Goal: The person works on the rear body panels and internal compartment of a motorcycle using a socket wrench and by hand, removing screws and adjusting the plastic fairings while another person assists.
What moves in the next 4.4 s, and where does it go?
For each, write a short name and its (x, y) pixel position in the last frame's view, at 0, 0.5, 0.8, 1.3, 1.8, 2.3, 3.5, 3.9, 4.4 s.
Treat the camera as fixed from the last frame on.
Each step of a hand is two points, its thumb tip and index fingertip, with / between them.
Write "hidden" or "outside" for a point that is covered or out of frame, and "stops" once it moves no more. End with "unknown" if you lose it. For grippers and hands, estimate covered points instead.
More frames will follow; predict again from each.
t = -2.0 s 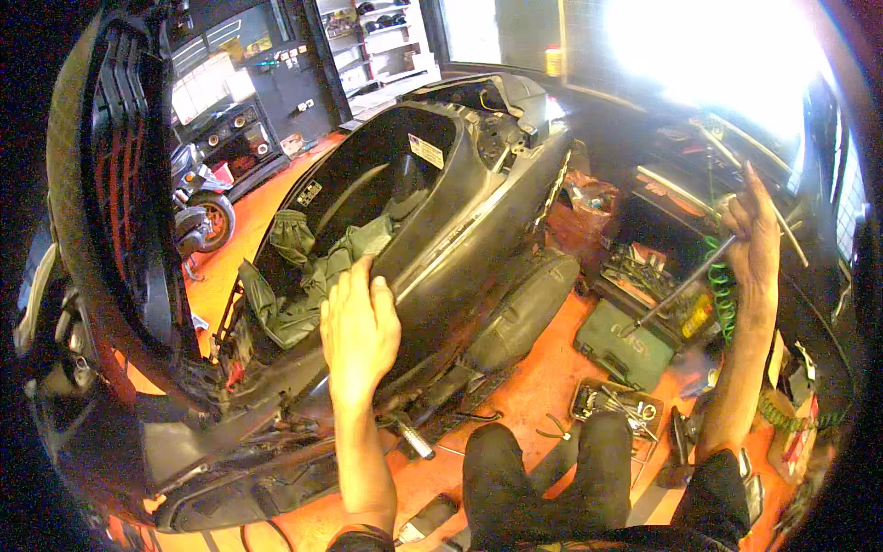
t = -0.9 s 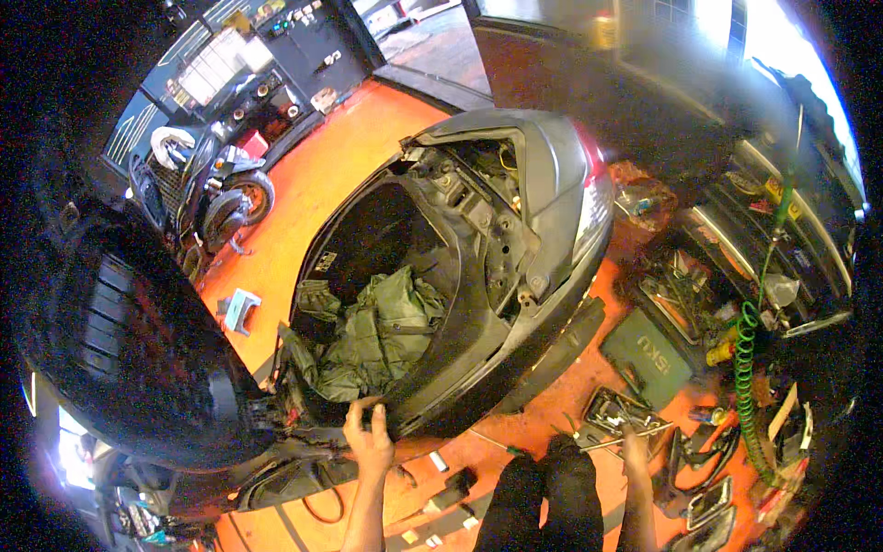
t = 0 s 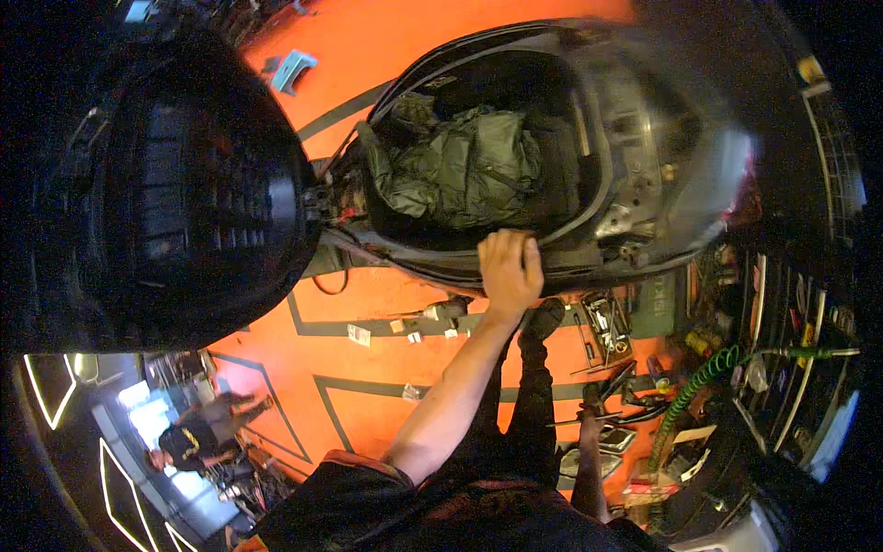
T-handle socket wrench: (586, 418) (582, 379) (574, 386) (573, 398) (562, 389) (560, 397) hidden (573, 20) (515, 42)
left hand: (532, 241)/(528, 239) (542, 238)/(537, 233) (541, 235)/(536, 231) (533, 234)/(527, 230) (617, 195)/(618, 173) (620, 169)/(624, 151) (637, 185)/(642, 139) (630, 162)/(618, 147) (633, 183)/(618, 136)
right hand: (587, 407)/(581, 405) (577, 366)/(570, 364) (570, 376)/(564, 376) (571, 389)/(566, 396) (555, 379)/(554, 379) (556, 385)/(552, 386) unknown

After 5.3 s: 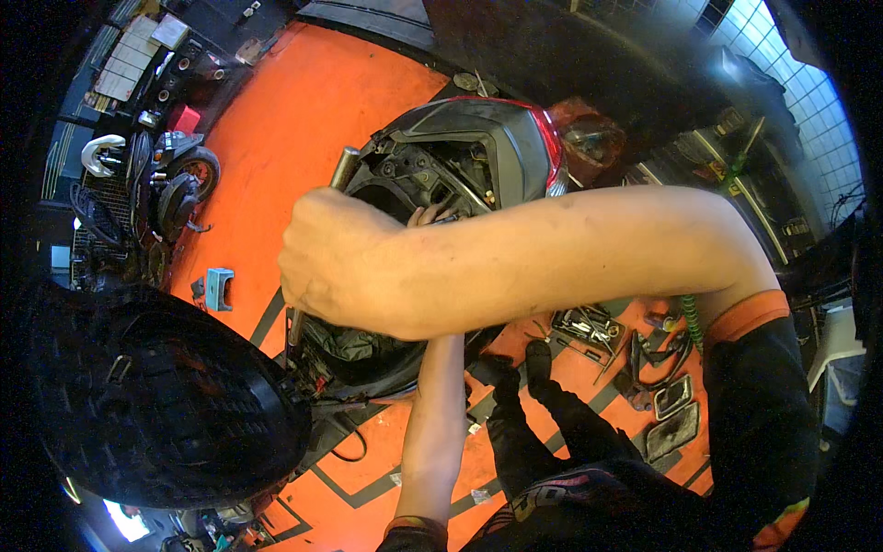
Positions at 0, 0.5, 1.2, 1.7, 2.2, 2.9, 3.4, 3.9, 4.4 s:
T-handle socket wrench: (335, 186) (336, 259) (401, 233) (359, 165) (354, 246) (361, 212) (361, 85) (329, 130) (298, 145)
left hand: (470, 235)/(452, 215) (467, 224)/(448, 203) (449, 221)/(432, 198) (443, 203)/(429, 190) (440, 220)/(421, 204) (464, 226)/(441, 208) (411, 216)/(410, 206) (417, 222)/(413, 213) (420, 220)/(415, 211)
right hand: (349, 288)/(338, 279) (292, 303)/(320, 292) (385, 237)/(378, 215) (362, 194)/(365, 173) (337, 260)/(334, 243) (307, 255)/(314, 204) (324, 34)/(328, 63) (286, 121)/(317, 131) (268, 111)/(295, 142)

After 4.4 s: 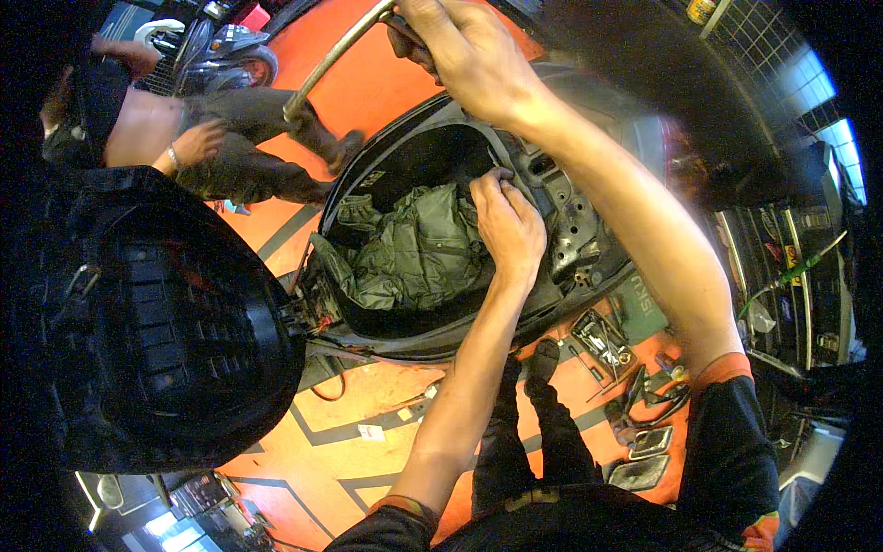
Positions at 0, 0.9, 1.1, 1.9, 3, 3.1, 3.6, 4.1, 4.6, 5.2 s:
T-handle socket wrench: (421, 41) (441, 49) (499, 69) (464, 55) (554, 53) (559, 53) (729, 171) (712, 328) (683, 406) (659, 418)
handful of small bolts: hidden hidden hidden hidden hidden hidden (421, 176) (384, 137) (351, 104) hidden
left hand: (508, 185)/(505, 174) (503, 186)/(500, 178) (507, 183)/(503, 174) (510, 185)/(509, 173) (526, 146)/(513, 125) (525, 146)/(512, 127) (409, 165)/(420, 165) (291, 232)/(298, 233) (328, 104)/(349, 94) (303, 86)/(328, 77)
right hand: outside/(412, 39) outside outside outside/(435, 19) outside outside (850, 247)/(828, 150) unknown

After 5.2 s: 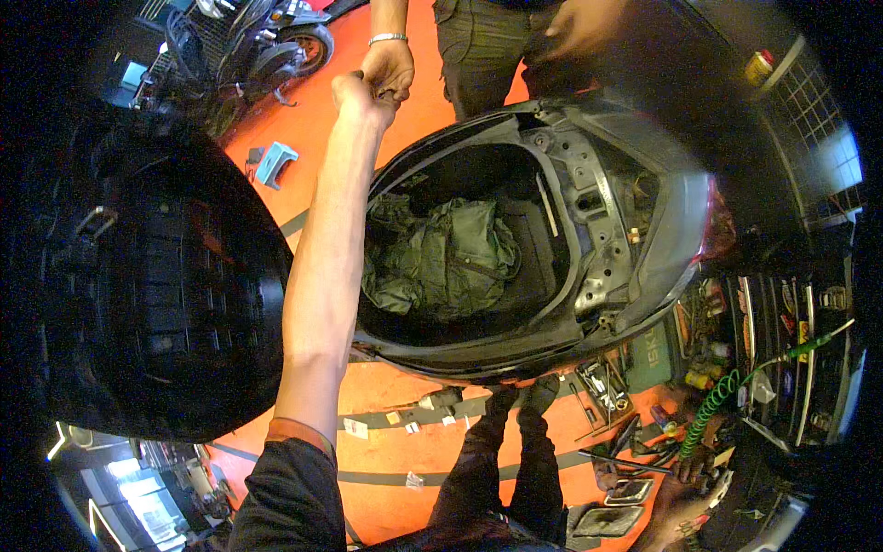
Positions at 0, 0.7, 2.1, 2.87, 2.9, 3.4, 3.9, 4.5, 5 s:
T-handle socket wrench: (648, 468) (517, 454) (512, 523) (466, 507) (464, 507) (494, 501) (489, 503) stops
left hand: (361, 73)/(387, 69) (506, 483)/(504, 441) (514, 533)/(517, 534) (471, 518)/(474, 517) (469, 518)/(473, 517) (490, 522)/(497, 520) (487, 524)/(493, 520) (486, 525)/(479, 521) (486, 521)/(493, 518)
right hand: (724, 466)/(714, 465) (538, 457)/(511, 450) (363, 339)/(349, 332) (357, 339)/(352, 328) (358, 341)/(353, 330) (360, 338)/(356, 329) (359, 337)/(350, 327) (366, 337)/(368, 332) (360, 336)/(361, 326)

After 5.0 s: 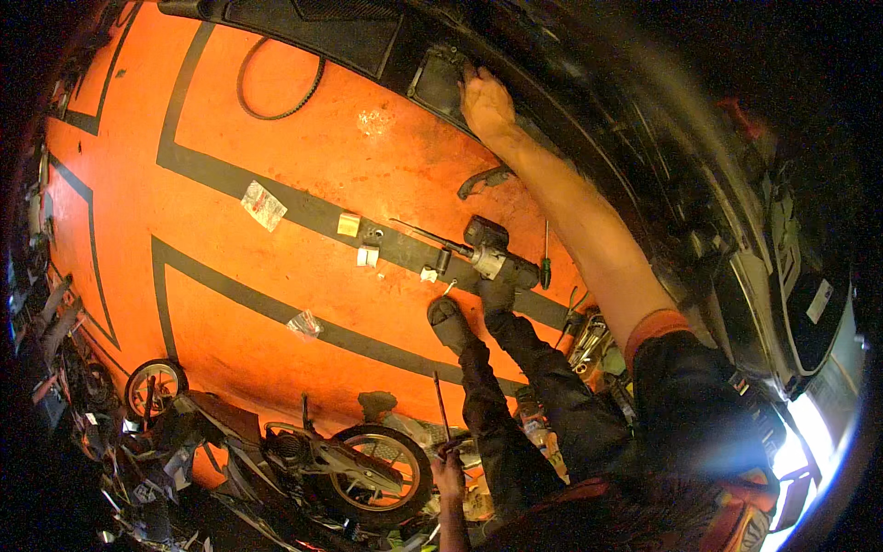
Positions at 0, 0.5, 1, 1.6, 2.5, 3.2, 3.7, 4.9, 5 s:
T-handle socket wrench: (444, 418) (452, 420) (454, 419) (452, 416) (438, 419) (429, 416) (431, 417) (372, 411) (363, 413)
small dark screws: (465, 69) hidden hidden hidden (515, 126) (521, 122) hidden hidden hidden
left hand: (442, 452)/(450, 449) (449, 453)/(459, 447) (441, 456)/(454, 451) (451, 446)/(460, 444) (427, 452)/(432, 450) (415, 449)/(428, 450) (421, 445)/(434, 443) (363, 407)/(368, 402) (357, 409)/(362, 403)
right hand: (463, 81)/(470, 69) (459, 82)/(463, 56) (407, 88)/(403, 78) (406, 105)/(401, 92) (507, 123)/(516, 115) (512, 118)/(519, 114) (518, 123)/(520, 112) (727, 441)/(724, 430) (731, 442)/(729, 432)

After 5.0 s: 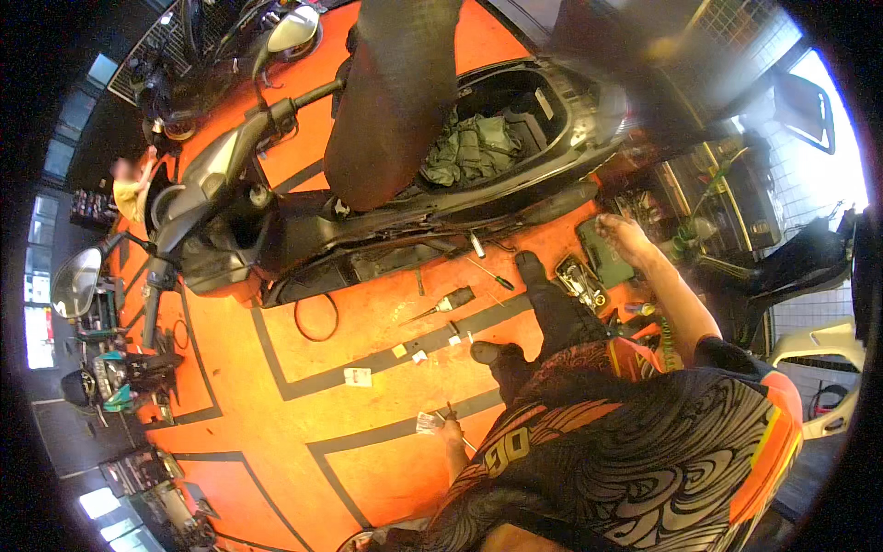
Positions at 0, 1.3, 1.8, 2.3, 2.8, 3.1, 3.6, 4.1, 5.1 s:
T-handle socket wrench: (451, 420) (520, 387) (534, 350) (529, 324) (537, 314) (530, 303) (528, 293) (532, 279) (527, 286)
left hand: (442, 417)/(449, 416) (492, 362)/(501, 366) (511, 340)/(522, 348) (517, 310)/(529, 321) (520, 295)/(531, 305) (502, 310)/(511, 312) (509, 299)/(507, 301) (523, 275)/(513, 279) (515, 288)/(504, 290)
right hand: (603, 219)/(597, 218) (555, 100)/(552, 95) (566, 125)/(564, 125) (533, 301)/(519, 300) (532, 261)/(522, 264) (561, 128)/(559, 126) (580, 129)/(577, 129) (582, 125)/(576, 126) (580, 126)/(574, 115)

